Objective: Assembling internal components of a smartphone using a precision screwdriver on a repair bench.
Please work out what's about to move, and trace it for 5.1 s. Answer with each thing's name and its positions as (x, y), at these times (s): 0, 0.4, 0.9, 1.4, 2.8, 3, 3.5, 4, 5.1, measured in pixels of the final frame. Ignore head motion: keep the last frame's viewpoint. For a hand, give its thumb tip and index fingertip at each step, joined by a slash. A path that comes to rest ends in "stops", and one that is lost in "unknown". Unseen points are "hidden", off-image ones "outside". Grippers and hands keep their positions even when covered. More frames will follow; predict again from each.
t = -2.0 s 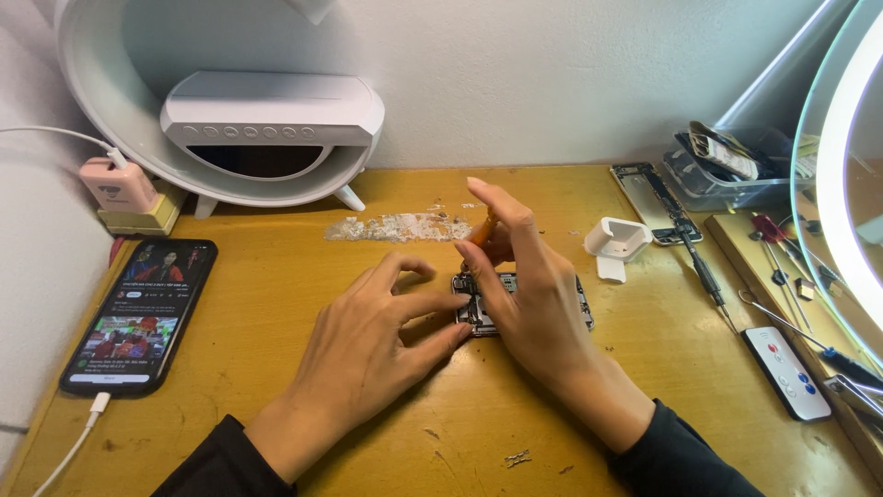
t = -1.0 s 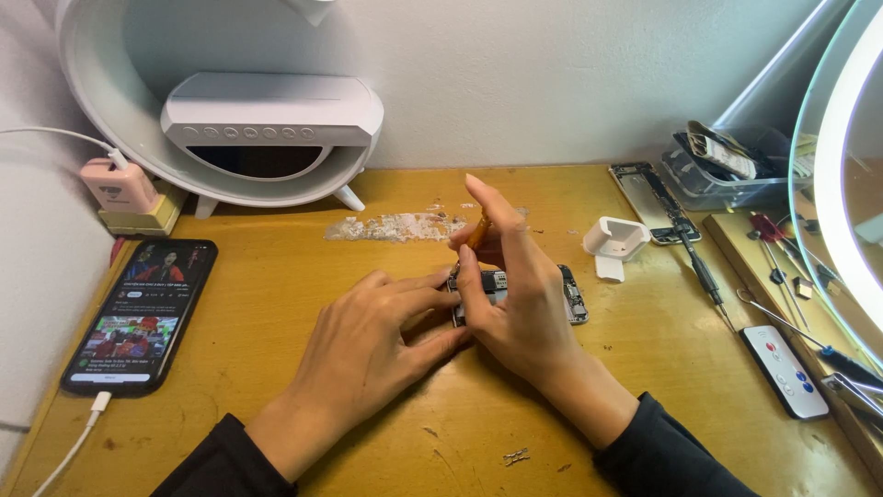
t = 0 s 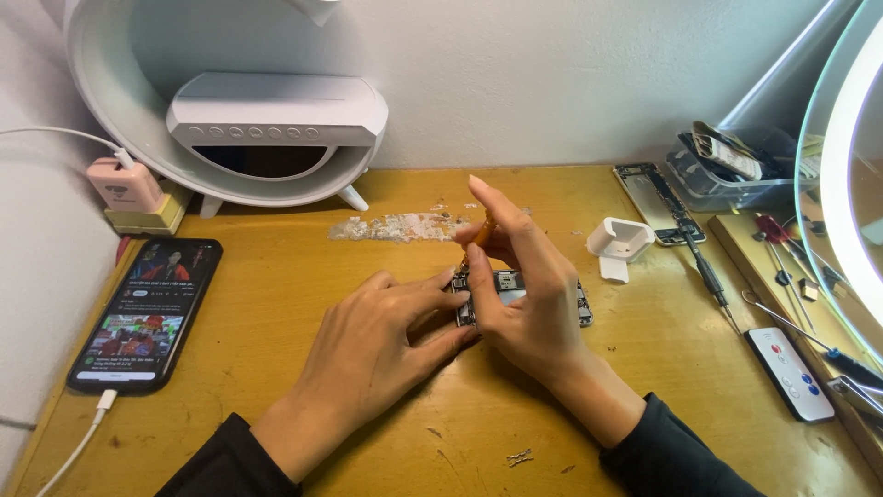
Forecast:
left hand: (475, 335)/(467, 305) (472, 335)/(466, 309) (474, 334)/(468, 306) (472, 336)/(466, 301) (472, 337)/(468, 301) (471, 335)/(469, 303) (472, 336)/(466, 301) (465, 333)/(452, 307) (464, 340)/(445, 289)
right hand: (478, 247)/(479, 185) (480, 251)/(479, 185) (448, 253)/(466, 194) (464, 249)/(481, 181) (463, 253)/(472, 191) (457, 254)/(476, 187) (469, 247)/(496, 184) (458, 258)/(494, 221) (459, 254)/(495, 231)

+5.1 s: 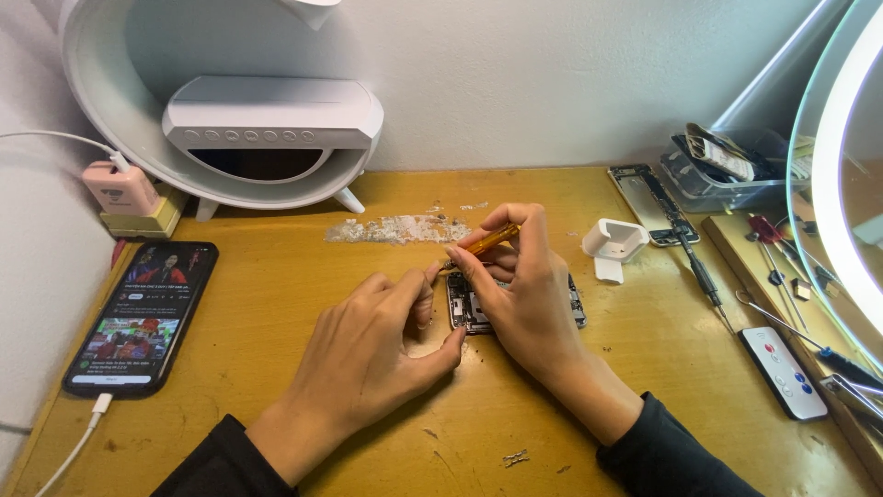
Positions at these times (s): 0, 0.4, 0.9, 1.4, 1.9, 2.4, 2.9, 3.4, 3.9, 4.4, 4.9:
orange precision screwdriver: (480, 247) (493, 240) (560, 226) (549, 231) (545, 235) (525, 234) stops
left hand: (460, 341)/(440, 290) (459, 338)/(429, 309) (453, 328)/(435, 300) (460, 331)/(467, 313) stops
right hand: (454, 255)/(489, 232) (467, 244)/(503, 218) (532, 230)/(564, 174) (520, 240)/(551, 190) (509, 243)/(542, 196) (506, 249)/(506, 193) (503, 239)/(520, 183) (515, 237)/(523, 178) (534, 234)/(532, 175) (512, 238)/(525, 177) (508, 238)/(517, 182)

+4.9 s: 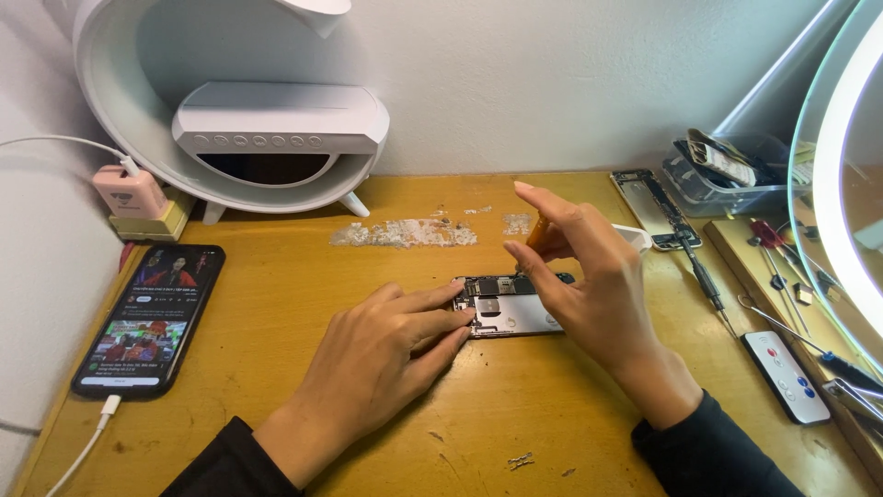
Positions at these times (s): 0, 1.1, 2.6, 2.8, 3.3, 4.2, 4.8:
orange precision screwdriver: (534, 239) (510, 256) (568, 231) (564, 235) stops
left hand: (466, 336)/(469, 319) (467, 332)/(451, 314) (464, 325)/(444, 324) (465, 326)/(450, 325) (469, 336)/(454, 341) stops
right hand: (512, 243)/(522, 188) (486, 266)/(516, 195) (543, 231)/(563, 183) (535, 241)/(556, 192) (535, 255)/(534, 195) (546, 242)/(547, 184) (536, 245)/(548, 187)

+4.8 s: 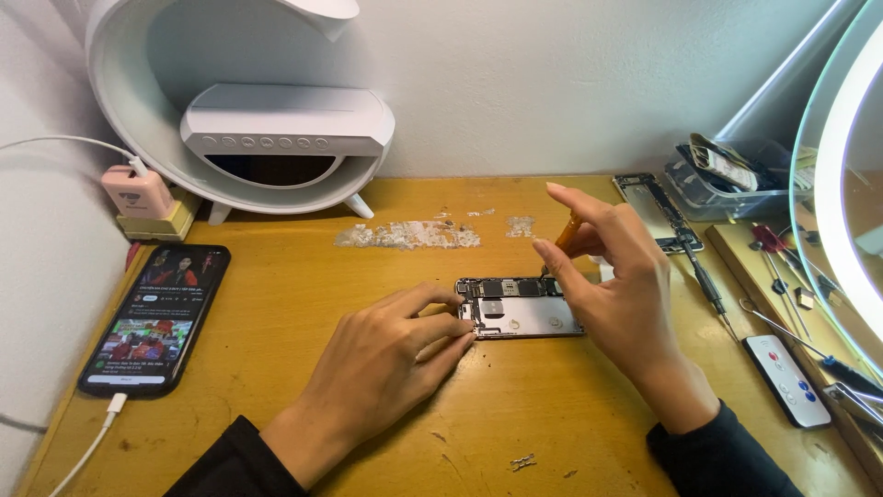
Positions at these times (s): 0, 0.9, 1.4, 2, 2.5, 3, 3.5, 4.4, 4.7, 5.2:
orange precision screwdriver: (563, 240) (566, 237) (565, 238) (564, 238) (517, 273) (513, 276) (583, 227) (586, 234) stops
left hand: (471, 336)/(459, 341) (471, 336)/(457, 339) (470, 333)/(456, 340) (468, 332)/(453, 330) (467, 333)/(450, 328) (467, 334)/(453, 326) (436, 270)/(434, 269) (466, 264)/(455, 265) (465, 262)/(456, 258) (515, 280)/(497, 268)
right hand: (540, 247)/(553, 190) (552, 242)/(561, 185) (552, 244)/(558, 184) (534, 251)/(575, 183) (485, 288)/(518, 222) (482, 293)/(512, 226) (551, 231)/(600, 173) (559, 240)/(590, 187) stops

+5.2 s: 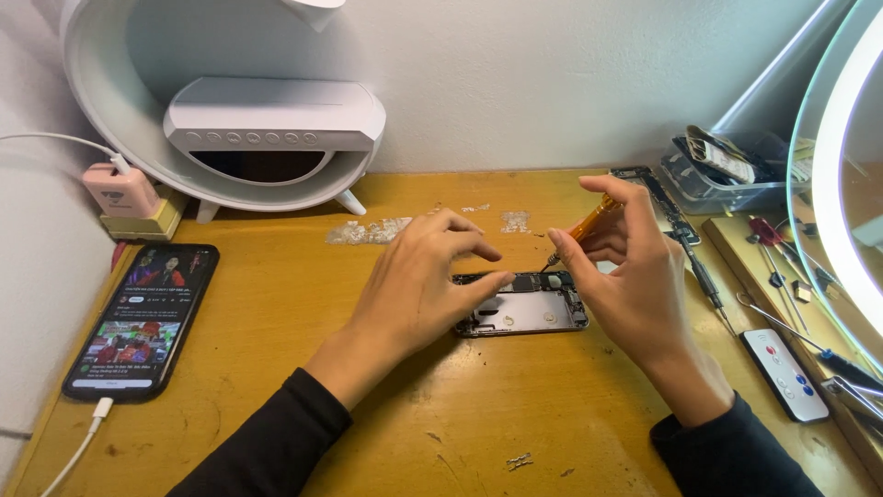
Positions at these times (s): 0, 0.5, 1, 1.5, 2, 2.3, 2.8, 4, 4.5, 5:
left hand: (511, 277)/(493, 266) (503, 292)/(494, 278) (503, 288)/(498, 278) (501, 289)/(499, 275) (503, 289)/(493, 288) (498, 292)/(495, 289) (498, 289)/(493, 290) (494, 290)/(494, 286) (516, 301)/(498, 284) (509, 299)/(489, 295)
right hand: (550, 239)/(583, 186) (533, 247)/(561, 199) (532, 240)/(561, 189) (544, 240)/(562, 182) (560, 240)/(568, 181) (566, 242)/(568, 180) (546, 242)/(564, 183) (540, 250)/(565, 183) (546, 248)/(586, 181) (554, 247)/(584, 190)

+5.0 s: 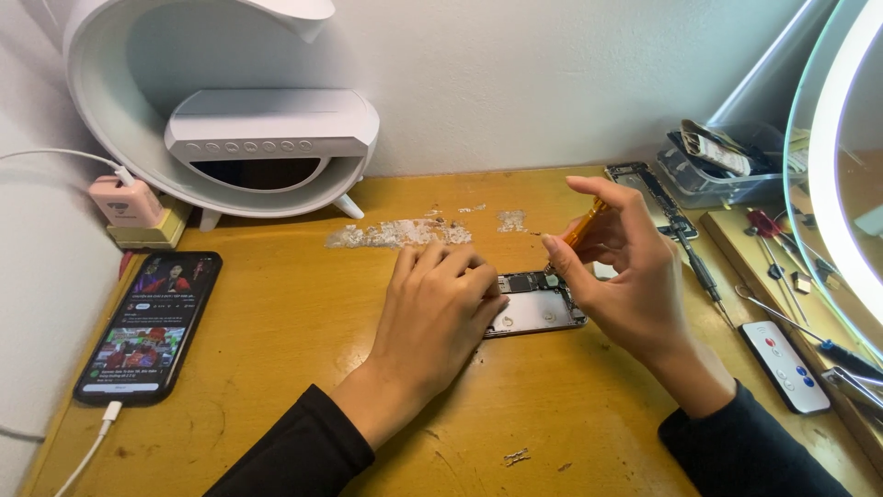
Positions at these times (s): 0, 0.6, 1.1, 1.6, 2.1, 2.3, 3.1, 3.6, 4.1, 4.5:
orange precision screwdriver: (575, 235) (575, 235) (591, 247) (582, 237) (582, 245) (585, 249) (587, 249) (582, 245) (592, 239) (584, 248)
left hand: (504, 298)/(484, 293) (492, 284)/(475, 297) (495, 283)/(475, 297) (492, 282)/(475, 299) (493, 283)/(476, 299) (492, 282)/(475, 300) (494, 284)/(475, 299) (493, 284)/(476, 298) (499, 295)/(478, 295) (521, 300)/(490, 301)
right hand: (545, 245)/(572, 188) (545, 244)/(564, 186) (543, 246)/(587, 242) (549, 254)/(543, 197) (562, 249)/(544, 215) (546, 238)/(548, 239) (558, 248)/(544, 223) (554, 257)/(554, 224) (557, 244)/(568, 195) (542, 252)/(556, 201)

